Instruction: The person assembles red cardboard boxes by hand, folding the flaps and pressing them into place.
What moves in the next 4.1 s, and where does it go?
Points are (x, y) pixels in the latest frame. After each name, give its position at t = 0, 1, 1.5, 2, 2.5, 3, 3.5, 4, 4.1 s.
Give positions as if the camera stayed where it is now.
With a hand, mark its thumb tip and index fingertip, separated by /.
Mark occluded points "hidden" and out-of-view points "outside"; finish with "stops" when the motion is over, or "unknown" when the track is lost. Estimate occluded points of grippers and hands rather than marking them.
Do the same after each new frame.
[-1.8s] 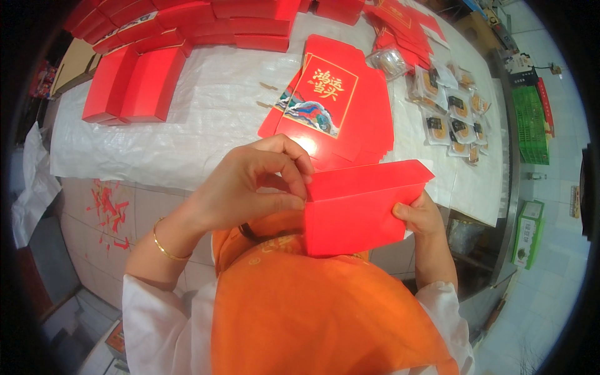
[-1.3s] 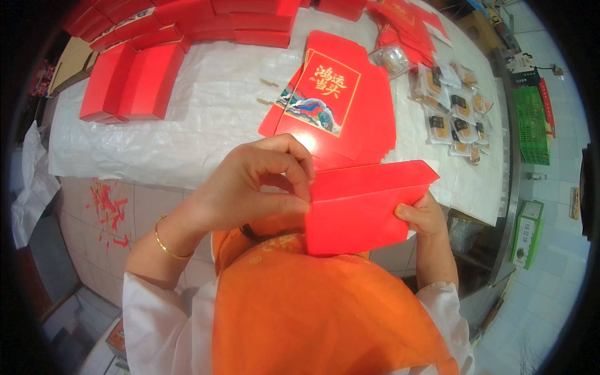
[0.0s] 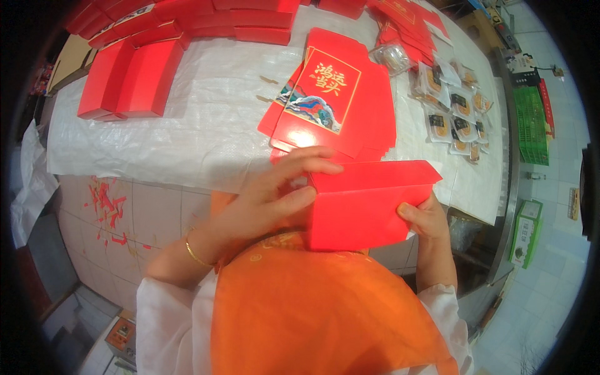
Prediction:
red cardboard gift box: (366, 204) (313, 152) (227, 128) (208, 110) (217, 112) (214, 115) (181, 107) (197, 107) (202, 102)
wrapped mooncake: (438, 126) (438, 126) (438, 126) (437, 123) (435, 125) (148, 112) hidden hidden hidden
left hand: (313, 195)/(334, 169) (294, 180)/(286, 111) (230, 140)/(215, 125) (198, 134)/(183, 120) (216, 146)/(192, 125) (210, 132)/(192, 110) (159, 115)/(168, 86) (171, 99)/(173, 79) (169, 99)/(170, 77)
right hand: (399, 207)/(391, 176) (300, 203)/(297, 194) (446, 132)/(453, 142) (442, 122)/(442, 127) (454, 132)/(457, 131) (200, 100)/(192, 100) (190, 79)/(175, 66) (173, 64)/(170, 52) (196, 45)/(188, 12)

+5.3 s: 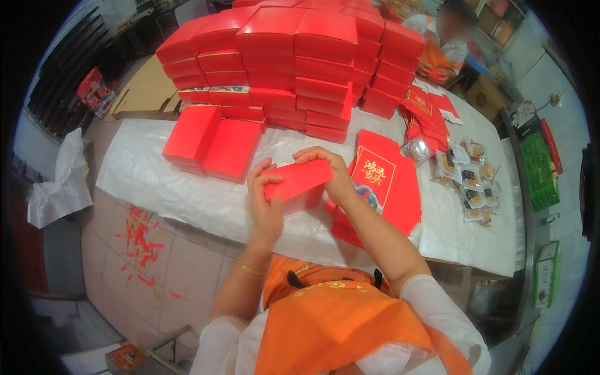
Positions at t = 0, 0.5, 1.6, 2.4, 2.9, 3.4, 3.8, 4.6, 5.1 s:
left hand: (281, 189)/(277, 177) (280, 188)/(265, 165) (281, 188)/(271, 166) (277, 186)/(264, 165) (281, 178)/(276, 165) (283, 173)/(279, 159) (295, 193)/(278, 159) (274, 182)/(286, 166) (269, 182)/(286, 173)
right hand: (308, 164)/(299, 163) (306, 163)/(294, 165) (265, 175)/(283, 163) (302, 193)/(291, 160) (297, 186)/(290, 161) (299, 178)/(289, 161) (309, 182)/(287, 171) (308, 184)/(288, 175) (314, 181)/(297, 171)

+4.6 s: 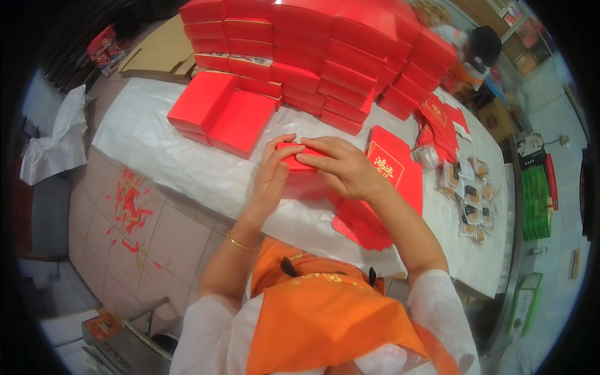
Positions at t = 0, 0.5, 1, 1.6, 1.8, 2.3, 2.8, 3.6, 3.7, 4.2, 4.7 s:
red cardboard gift box: (302, 171) (303, 168) (307, 169) (309, 168) (310, 167) (313, 168) (316, 165) (321, 164) (320, 164) (315, 163) (315, 162)
left hand: (287, 163)/(301, 148) (282, 161)/(300, 156) (284, 164)/(302, 158) (289, 166)/(300, 154) (289, 167)/(300, 153) (286, 162)/(296, 148) (298, 173)/(298, 159) (327, 180)/(330, 174) (325, 181)/(326, 175) (321, 177)/(322, 167) (321, 179)/(322, 172)
right hand: (321, 170)/(303, 158) (327, 168)/(312, 155) (329, 170)/(314, 155) (332, 170)/(316, 156) (330, 170)/(325, 159) (332, 169)/(334, 160) (332, 173)/(326, 156) (335, 170)/(333, 158) (336, 176)/(332, 161) (334, 176)/(326, 161) (334, 180)/(327, 169)

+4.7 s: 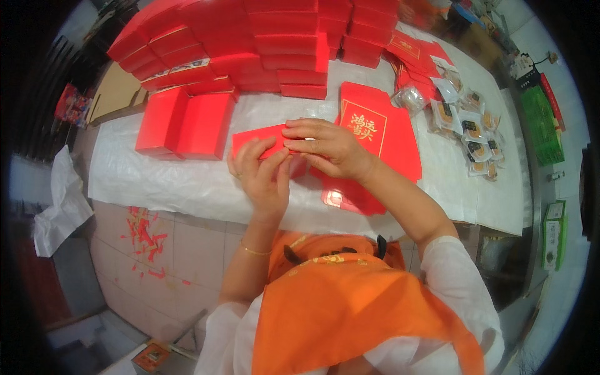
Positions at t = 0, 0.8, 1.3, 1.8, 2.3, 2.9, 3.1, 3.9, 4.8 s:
red cardboard gift box: (266, 146) (272, 146) (272, 145) (273, 148) (272, 147) (227, 136) (150, 128) (152, 110) (152, 110)
left hand: (288, 158)/(285, 151) (285, 156)/(284, 149) (287, 156)/(285, 150) (276, 153)/(262, 136) (264, 158)/(231, 138) (209, 171)/(210, 161) (134, 160)/(145, 156) (254, 141)/(253, 134) (339, 146)/(338, 136)
right hand: (303, 155)/(289, 146) (304, 151)/(306, 146) (306, 155)/(305, 148) (304, 150)/(293, 124) (297, 156)/(293, 115) (266, 169)/(262, 133) (279, 195)/(264, 154) (361, 184)/(363, 173) (382, 177)/(393, 157)

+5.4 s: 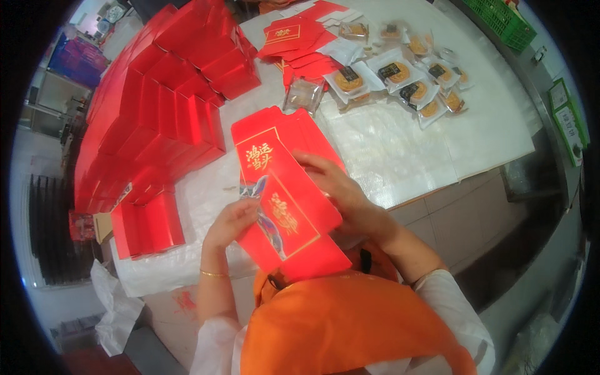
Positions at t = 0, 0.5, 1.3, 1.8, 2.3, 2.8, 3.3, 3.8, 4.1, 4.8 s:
red cardboard gift box: (286, 220) (247, 242) (195, 267) (201, 247) (158, 278) (191, 251) (200, 218) (198, 217) (190, 244) (215, 256)
left hand: (256, 215)/(262, 207) (245, 234)/(251, 217) (255, 290)/(233, 229) (231, 263)/(247, 217) (229, 308)/(194, 243) (227, 245)/(211, 228) (240, 233)/(223, 221) (245, 229)/(226, 214) (210, 234)/(180, 225) (245, 245)/(241, 228)
right hand: (328, 199)/(296, 172) (306, 216)/(295, 200) (289, 268)/(255, 243) (235, 235)/(250, 169) (222, 262)/(225, 185) (228, 229)/(232, 194) (240, 199)/(250, 177) (246, 228)/(250, 192) (253, 245)/(247, 205) (271, 223)/(268, 223)

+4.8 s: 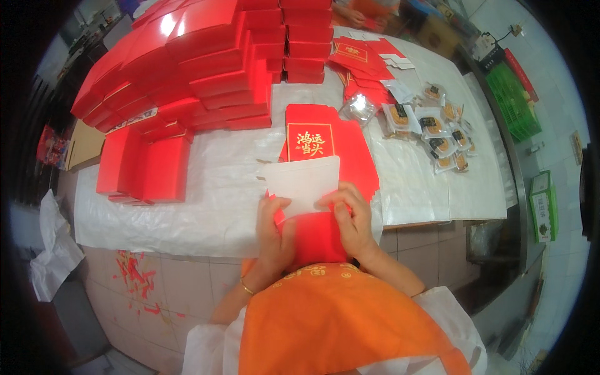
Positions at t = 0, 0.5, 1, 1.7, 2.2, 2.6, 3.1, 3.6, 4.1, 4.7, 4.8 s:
red cardboard gift box: (307, 214) (308, 218) (311, 218) (315, 222) (319, 224) (315, 226) (314, 226) (316, 227) stops
left hand: (287, 220)/(287, 202) (275, 217)/(281, 208) (280, 209)/(281, 200) (285, 201)/(293, 191) (294, 210)/(301, 198) (292, 214)/(280, 187) (292, 217)/(291, 188) (292, 206)/(304, 198) (303, 212)/(307, 203) (310, 219)/(302, 186) (311, 220)/(303, 184)
right hand: (333, 204)/(324, 204) (335, 207)/(331, 208) (337, 203)/(334, 179) (337, 190)/(329, 186) (337, 195)/(326, 191) (314, 201)/(299, 193) (319, 215)/(300, 192) (329, 212)/(316, 192) (329, 210)/(319, 197) (333, 209)/(312, 199) (333, 209)/(311, 198)

